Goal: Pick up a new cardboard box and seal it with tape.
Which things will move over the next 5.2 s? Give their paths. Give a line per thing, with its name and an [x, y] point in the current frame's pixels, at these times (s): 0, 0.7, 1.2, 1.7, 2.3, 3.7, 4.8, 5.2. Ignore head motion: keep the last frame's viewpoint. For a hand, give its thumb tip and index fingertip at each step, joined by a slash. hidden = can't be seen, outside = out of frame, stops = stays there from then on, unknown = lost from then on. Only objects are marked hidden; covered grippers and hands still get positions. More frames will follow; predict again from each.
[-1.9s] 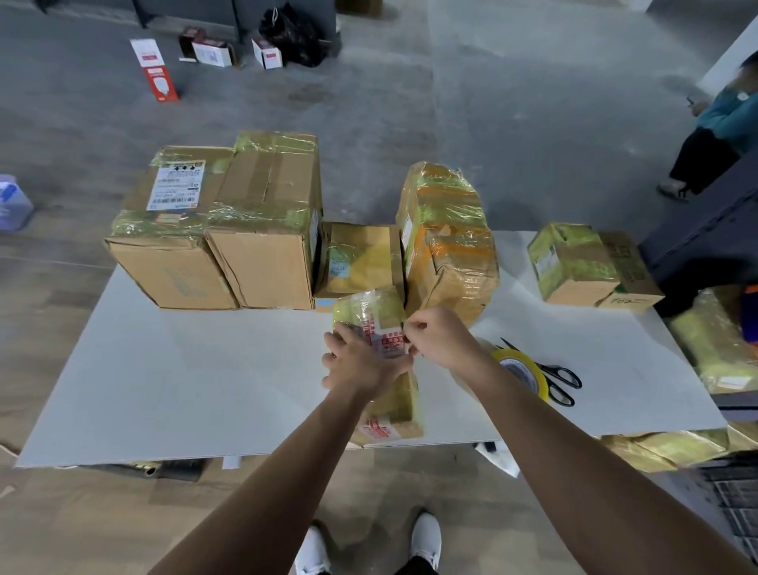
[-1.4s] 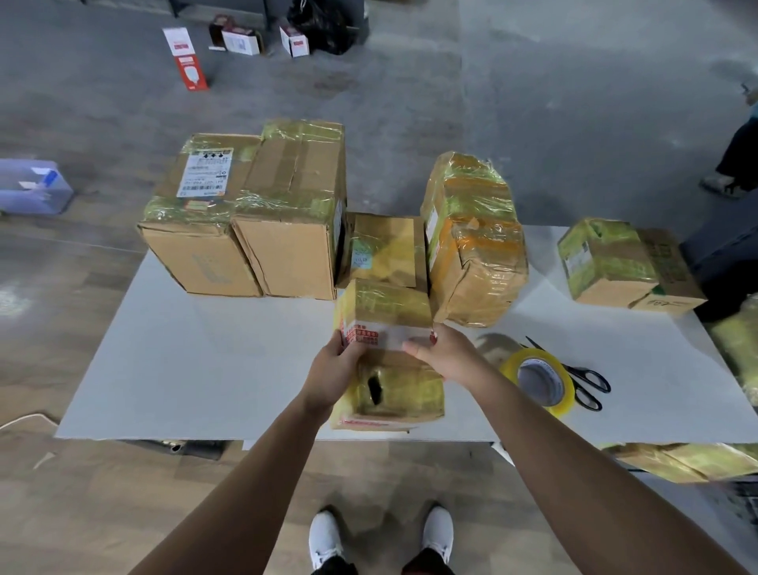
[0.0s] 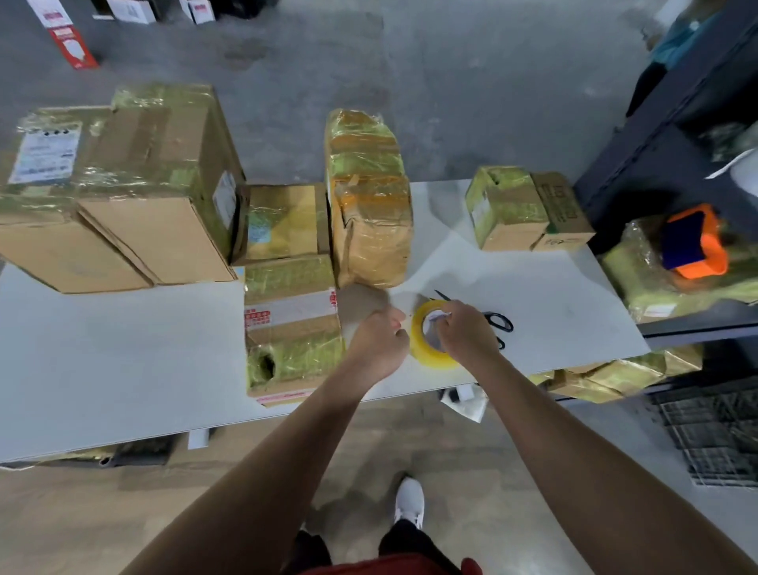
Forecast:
yellow tape roll: [437, 333] [439, 318] [407, 324] [375, 325] [359, 345] [270, 353] [265, 358] [265, 358]
left hand: [396, 329]/[403, 319] [386, 310]/[398, 304] [372, 296]/[391, 285] [333, 312]/[346, 293] [317, 309]/[325, 310] [246, 353]/[246, 364] [252, 367]/[247, 379] [253, 365]/[265, 378]
right hand: [449, 315]/[448, 315] [449, 304]/[454, 301] [414, 297]/[398, 281] [389, 300]/[391, 293] [362, 319]/[366, 313] [282, 305]/[326, 316] [265, 315]/[311, 325] [268, 317]/[311, 328]

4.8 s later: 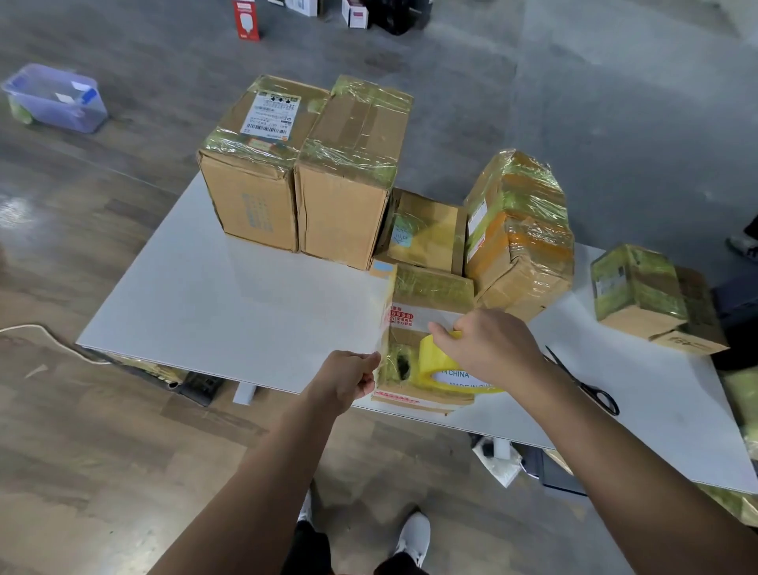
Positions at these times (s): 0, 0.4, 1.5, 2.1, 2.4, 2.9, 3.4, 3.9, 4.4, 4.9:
small cardboard box with red-and-white tape: [424, 334] [424, 334] [429, 337] [427, 334] [432, 334] [430, 335] [430, 333] [426, 331] [434, 318] [431, 320]
yellow tape roll: [458, 365] [459, 365] [474, 365] [488, 368] [515, 370] [523, 387] [509, 388] [510, 389] [513, 346] [510, 352]
left hand: [378, 359]/[374, 369] [376, 356]/[385, 373] [393, 340]/[378, 347] [424, 396]/[408, 353] [438, 389]/[422, 331] [440, 418]/[438, 347] [452, 401]/[449, 336] [449, 396]/[488, 338] [471, 390]/[457, 320] [448, 386]/[429, 312]
right hand: [432, 320]/[477, 345] [433, 323]/[478, 348] [447, 326]/[492, 347] [460, 334]/[498, 356] [481, 340]/[526, 359] [487, 346]/[534, 371] [479, 358]/[517, 381] [500, 344]/[519, 380] [507, 311]/[517, 335] [489, 312]/[519, 337]

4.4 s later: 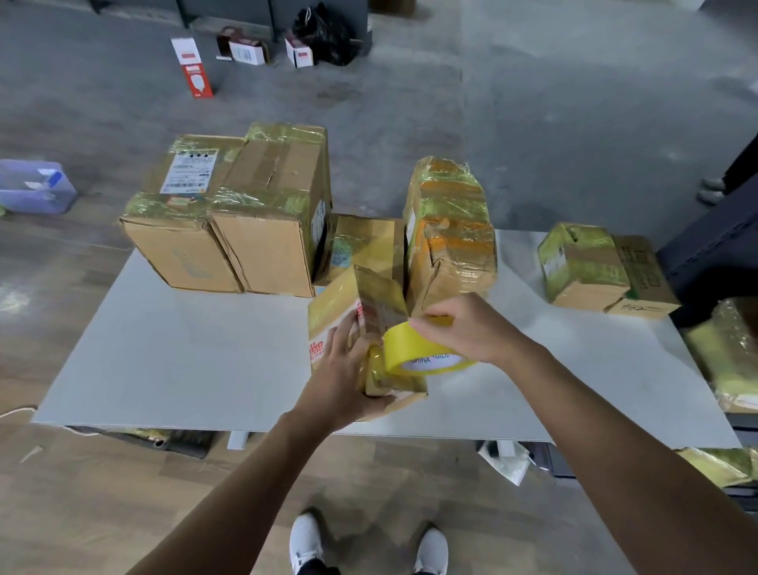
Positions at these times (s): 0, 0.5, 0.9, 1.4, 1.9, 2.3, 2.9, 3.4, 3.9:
small cardboard box with red-and-white tape: [361, 334] [357, 338] [359, 337] [348, 339] [344, 333] [348, 332] [334, 341] [346, 340] [344, 346]
yellow tape roll: [426, 349] [426, 355] [423, 360] [430, 371] [425, 376] [425, 377] [427, 361] [391, 360] [390, 364]
left hand: [401, 399]/[381, 332] [382, 398]/[357, 329] [381, 397]/[368, 323] [369, 393]/[354, 322] [373, 394]/[377, 337] [378, 387]/[387, 329] [364, 412]/[352, 348] [352, 416]/[332, 345] [347, 407]/[327, 339]
right hand: [408, 316]/[435, 336] [399, 320]/[434, 339] [386, 326]/[409, 342] [391, 346]/[431, 356] [383, 356]/[418, 364] [409, 341]/[441, 363] [402, 334]/[439, 345] [370, 337]/[380, 343] [353, 335]/[382, 336]

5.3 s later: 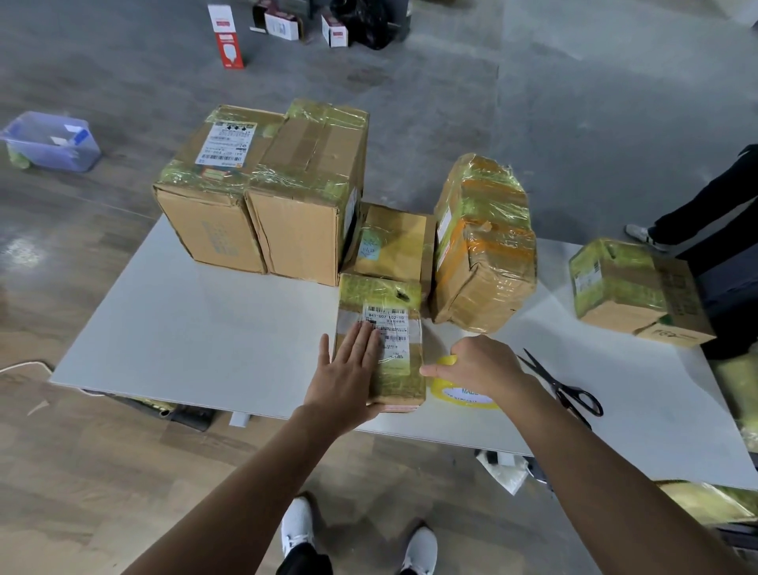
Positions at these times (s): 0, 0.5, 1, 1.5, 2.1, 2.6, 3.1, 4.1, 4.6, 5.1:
small cardboard box with red-and-white tape: [380, 339] [378, 340] [377, 340] [382, 334] [386, 331] [375, 331] [370, 332] stops
yellow tape roll: [463, 383] [461, 387] [455, 382] [466, 359] [458, 353] [440, 352] [447, 373] [442, 377] [423, 350] [429, 357]
left hand: [386, 406]/[369, 332] [394, 410]/[403, 355] [408, 403]/[428, 335] [430, 404]/[415, 331] [406, 403]/[392, 331] [387, 399]/[365, 309] [384, 397]/[369, 318] [390, 391]/[407, 328] [386, 395]/[361, 325] [373, 404]/[346, 336]
right hand: [420, 366]/[467, 369] [419, 366]/[462, 371] [422, 365]/[456, 371] [439, 324]/[481, 345] [427, 324]/[469, 344] [404, 327]/[455, 339] [401, 355]/[449, 358] [426, 335]/[452, 365] [399, 324]/[417, 339] [397, 330]/[429, 346]

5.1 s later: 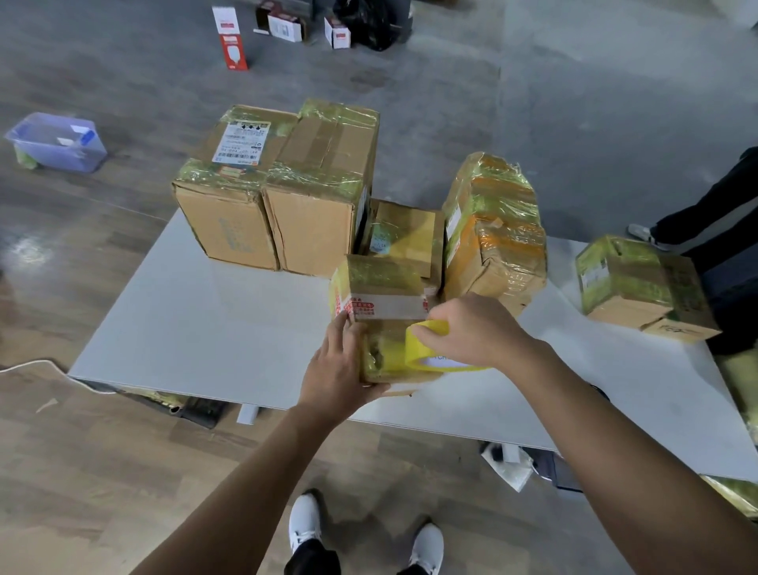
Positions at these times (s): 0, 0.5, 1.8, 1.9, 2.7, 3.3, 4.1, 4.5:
yellow tape roll: [445, 349] [420, 350] [465, 361] [462, 363] [457, 365] [457, 375] [459, 378] [432, 368]
left hand: [388, 396]/[361, 330] [368, 402]/[347, 324] [375, 379]/[372, 316] [372, 381]/[372, 318] [376, 411]/[366, 353] [404, 386]/[423, 334] [426, 383]/[438, 341] [495, 399]/[497, 378]
right hand: [414, 322]/[444, 338] [387, 322]/[424, 336] [434, 342]/[470, 351] [424, 347]/[466, 353] [417, 352]/[455, 351] [451, 337]/[472, 362] [456, 336]/[468, 357] [532, 349]/[530, 360]

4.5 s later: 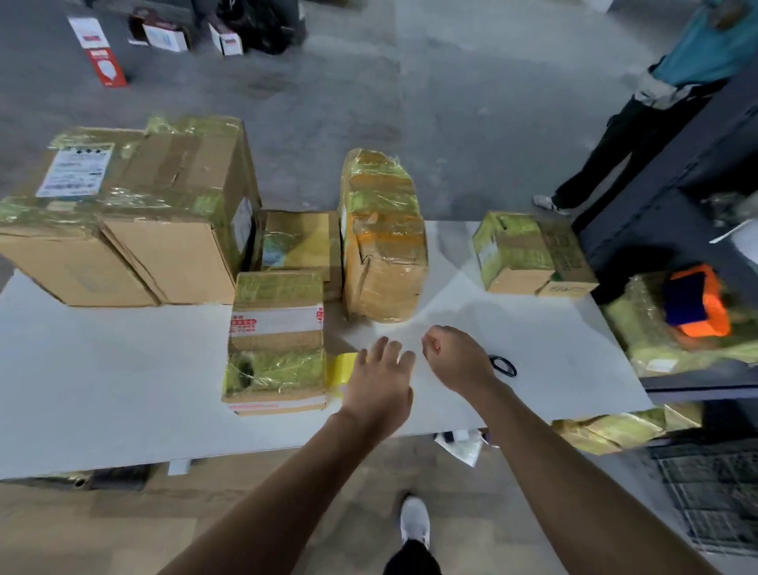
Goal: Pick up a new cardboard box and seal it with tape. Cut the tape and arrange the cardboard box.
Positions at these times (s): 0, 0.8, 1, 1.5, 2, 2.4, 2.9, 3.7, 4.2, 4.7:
yellow tape roll: [345, 372] [345, 372] [345, 372] [361, 376] [338, 402] [321, 422] [321, 425] [320, 428] [318, 431] [315, 443]
black-handled scissors: [497, 364] [464, 356] [434, 359] [375, 351] [371, 360] [357, 363] [346, 359] [331, 361] stops
left hand: [396, 395]/[398, 373] [461, 362]/[460, 349] [409, 356]/[409, 352] [338, 376]/[358, 388] [326, 391]/[327, 401] [309, 409]/[309, 415] [306, 412]/[306, 417] [304, 414]/[305, 414] [302, 415]/[302, 415] [300, 413]/[298, 417]
right hand: [428, 337]/[430, 348] [479, 367]/[473, 349] [454, 374]/[443, 365] [394, 365]/[380, 353] [387, 367]/[370, 360] [374, 369]/[368, 363] [359, 366]/[351, 360] [342, 365]/[329, 360] [346, 362]/[335, 361] [350, 364]/[338, 362]

